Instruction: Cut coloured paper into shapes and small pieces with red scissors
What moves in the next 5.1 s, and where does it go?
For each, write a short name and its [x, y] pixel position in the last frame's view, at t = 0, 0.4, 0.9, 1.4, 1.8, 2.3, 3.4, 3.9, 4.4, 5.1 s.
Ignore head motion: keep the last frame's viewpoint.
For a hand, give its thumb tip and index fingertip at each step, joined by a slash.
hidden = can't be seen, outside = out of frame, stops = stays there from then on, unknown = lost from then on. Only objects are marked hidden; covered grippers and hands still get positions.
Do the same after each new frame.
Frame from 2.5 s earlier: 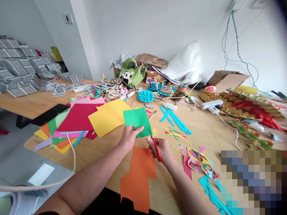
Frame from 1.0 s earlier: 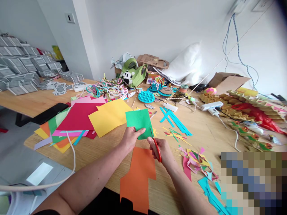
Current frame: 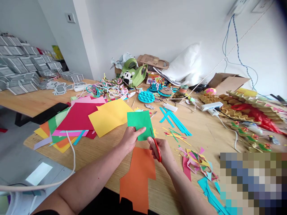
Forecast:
left hand: [147, 128]/[147, 127] [145, 127]/[143, 125] [145, 127]/[143, 126] [144, 127]/[142, 125] [146, 129]/[143, 127] [145, 128]/[143, 127] [142, 126]/[140, 126] [143, 127]/[141, 126] [146, 130]/[144, 130] [147, 131]/[144, 133]

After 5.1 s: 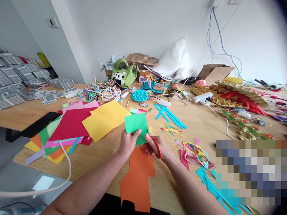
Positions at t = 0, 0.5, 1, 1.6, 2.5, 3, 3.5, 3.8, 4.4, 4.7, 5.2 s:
left hand: [142, 130]/[139, 132] [141, 130]/[140, 130] [141, 129]/[140, 128] [141, 130]/[140, 127] [142, 129]/[140, 126] [142, 130]/[140, 126] [142, 131]/[141, 129] [142, 131]/[141, 129] [143, 131]/[142, 129] stops

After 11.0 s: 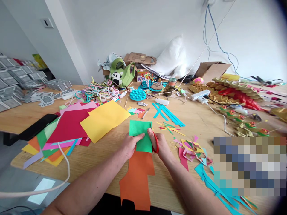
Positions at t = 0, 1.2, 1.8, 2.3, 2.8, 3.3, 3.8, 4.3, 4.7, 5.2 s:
red-handled scissors: [155, 137] [156, 137] [156, 138] [157, 137] [157, 134] [157, 131] [130, 109] [163, 124] [170, 126] [165, 131]
green paper sheet: [142, 133] [143, 134] [142, 137] [142, 134] [141, 133] [145, 130] [114, 112] [101, 124] stops
narrow green paper strip: hidden hidden hidden hidden hidden hidden [140, 136] [145, 137] [148, 130] [146, 129]
left hand: [147, 133]/[146, 129] [148, 134]/[146, 129] [146, 135]/[148, 129] [144, 134]/[147, 129] [144, 132]/[146, 126] [134, 122]/[145, 126] [135, 125]/[143, 129] [141, 127]/[148, 135] [140, 130]/[139, 126] [143, 130]/[146, 131]
right hand: [146, 130]/[152, 144] [147, 129]/[151, 146] [147, 130]/[152, 144] [152, 129]/[151, 147] unknown

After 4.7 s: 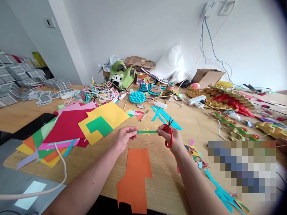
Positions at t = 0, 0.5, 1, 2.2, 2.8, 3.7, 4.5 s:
red-handled scissors: [169, 130] [163, 134] [153, 139] [147, 146] stops
narrow green paper strip: [147, 132] [145, 131] [136, 128] [132, 126] stops
left hand: [139, 133]/[138, 128] [142, 132]/[144, 133] [137, 128]/[136, 128] [135, 126]/[136, 128] [136, 126]/[136, 129] [137, 126]/[137, 129] [140, 135]/[139, 127]
right hand: [157, 130]/[160, 129] [152, 131]/[154, 131] [142, 137]/[145, 138] [138, 144]/[144, 155] stops

